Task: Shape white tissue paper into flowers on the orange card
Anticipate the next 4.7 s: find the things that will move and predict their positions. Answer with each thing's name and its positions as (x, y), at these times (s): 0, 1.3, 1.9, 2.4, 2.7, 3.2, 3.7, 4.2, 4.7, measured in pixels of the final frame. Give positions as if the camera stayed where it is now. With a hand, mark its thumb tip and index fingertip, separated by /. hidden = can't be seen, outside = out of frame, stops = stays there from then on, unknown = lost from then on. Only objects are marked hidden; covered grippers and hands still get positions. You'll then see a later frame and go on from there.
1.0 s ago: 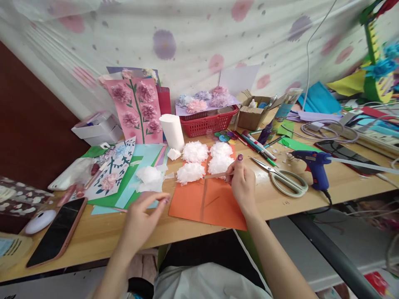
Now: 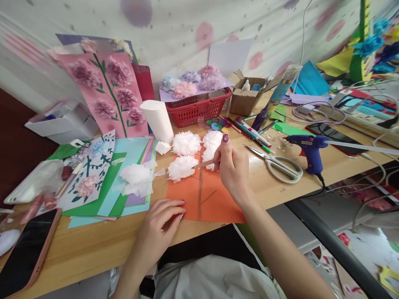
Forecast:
thin translucent stick: (209, 163) (208, 164) (212, 164) (236, 181) (234, 188) (233, 183) (233, 189) (226, 167) (222, 163)
small white tissue square: hidden hidden (174, 179) (204, 190) (203, 190) (203, 194) (202, 196) (192, 192) (192, 167)
left hand: (178, 213)/(186, 214) (135, 164)/(133, 163) (172, 178)/(168, 172) (203, 191)/(198, 181) (204, 193)/(200, 180) (205, 195)/(199, 180) (205, 191)/(199, 180) (196, 193)/(188, 180) (190, 169)/(189, 157)
right hand: (225, 135)/(215, 165) (226, 146)/(216, 170) (227, 145)/(217, 169) (265, 156)/(246, 183) (260, 156)/(249, 184) (262, 156)/(250, 183) (259, 157)/(248, 185) (247, 141)/(231, 168) (240, 141)/(225, 166)

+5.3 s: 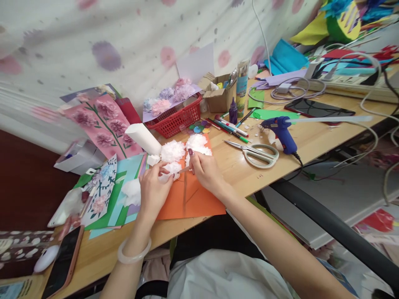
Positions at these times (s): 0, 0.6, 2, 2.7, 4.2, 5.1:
thin translucent stick: (186, 169) (189, 174) (201, 180) (198, 188) (200, 179) (190, 160)
small white tissue square: hidden hidden (158, 187) (179, 194) (167, 192) (176, 170)
left hand: (170, 175)/(167, 166) (167, 199)/(163, 193) (155, 181)/(151, 178) (178, 190)/(176, 178) (168, 191)/(163, 182) (175, 171)/(172, 162)
right hand: (190, 150)/(192, 170) (196, 154)/(197, 174) (219, 157)/(214, 180) (215, 160)/(212, 184) (216, 152)/(213, 177) (195, 138)/(195, 159)

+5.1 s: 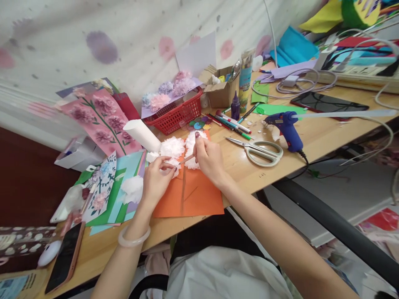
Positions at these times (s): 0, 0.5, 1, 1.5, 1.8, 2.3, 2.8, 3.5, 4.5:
thin translucent stick: (190, 157) (187, 164) (185, 164) (193, 169) (201, 178) (204, 179) (205, 181) (204, 181) (200, 186)
left hand: (174, 168)/(171, 159) (174, 168)/(172, 159) (166, 191)/(166, 184) (151, 201)/(155, 197) (113, 189)/(120, 184) (126, 186)/(128, 177) (123, 190)/(122, 183) (106, 194)/(109, 192) (176, 194)/(174, 186)
right hand: (195, 134)/(195, 156) (189, 142)/(191, 161) (186, 146)/(189, 164) (202, 146)/(202, 169) (217, 152)/(214, 175) (216, 152)/(217, 174) (214, 155)/(218, 176) (214, 154)/(218, 176) (209, 158)/(213, 179)

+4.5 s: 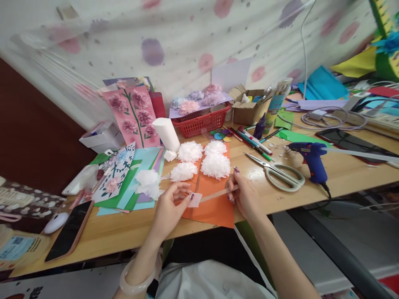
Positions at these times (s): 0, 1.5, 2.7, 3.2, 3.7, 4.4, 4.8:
thin translucent stick: (218, 194) (223, 186) (214, 181) (202, 169) (201, 167) (202, 173) (194, 176)
small white tissue square: (195, 200) (194, 198) (175, 197) (174, 186) (188, 173) (186, 174) (180, 178)
left hand: (190, 196)/(189, 188) (192, 199)/(187, 185) (175, 195)/(170, 185) (176, 185)/(170, 176) (186, 174)/(186, 164) (184, 173)/(185, 163) (177, 182)/(181, 175)
right hand: (232, 169)/(231, 190) (247, 162)/(242, 186) (234, 158)/(228, 179) (218, 146)/(211, 167) (215, 147)/(209, 166) (213, 155)/(209, 176) (200, 161)/(203, 179)

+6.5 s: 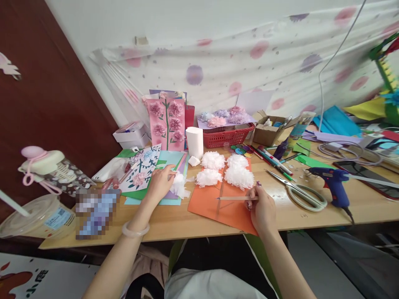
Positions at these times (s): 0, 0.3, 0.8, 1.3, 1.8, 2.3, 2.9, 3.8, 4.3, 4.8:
thin translucent stick: (237, 199) (237, 198) (235, 203) (238, 200) (238, 202) (241, 193) (237, 176) (236, 180) (241, 185) (245, 194)
small white tissue square: hidden (179, 179) (216, 200) (214, 198) (215, 202) (211, 198) (218, 178) (218, 177) hidden hidden
left hand: (174, 176)/(178, 168) (179, 177)/(177, 168) (212, 200)/(213, 190) (214, 198)/(209, 188) (217, 199)/(213, 189) (215, 199)/(209, 188) (214, 181)/(217, 172) (215, 177)/(220, 170) (197, 190)/(199, 184) (161, 177)/(163, 174)
right hand: (254, 183)/(255, 198) (255, 182)/(253, 198) (252, 184)/(250, 202) (260, 184)/(256, 201) (260, 184)/(255, 203) (265, 179)/(256, 196) (252, 162)/(242, 177) (243, 169)/(240, 185) (251, 172)/(245, 189) (267, 180)/(258, 199)

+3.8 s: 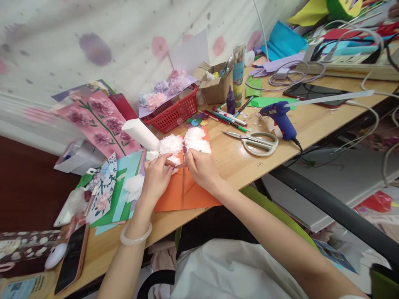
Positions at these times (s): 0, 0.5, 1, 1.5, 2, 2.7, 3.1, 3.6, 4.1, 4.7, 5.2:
thin translucent stick: (183, 163) (188, 167) (197, 173) (197, 174) (195, 175) (195, 176) (196, 176) (195, 179) (197, 180) (198, 177) (199, 177)
small white tissue square: hidden hidden hidden hidden hidden hidden (130, 187) (175, 192) (179, 191) (175, 200) (172, 192)
left hand: (171, 166)/(173, 156) (156, 188)/(158, 180) (114, 195)/(117, 189) (126, 191)/(124, 179) (127, 191)/(118, 179) (126, 193)/(117, 179) (127, 193)/(119, 178) (169, 193)/(166, 181) (178, 191)/(180, 185) (172, 189)/(176, 185) (170, 187)/(167, 180)
right hand: (184, 149)/(190, 166) (192, 148)/(195, 168) (210, 149)/(210, 171) (208, 149)/(211, 172) (207, 151)/(211, 173) (206, 151)/(211, 173) (207, 151)/(212, 173) (205, 151)/(211, 173) (206, 153)/(214, 172) (211, 149)/(215, 169) (210, 150)/(216, 170)

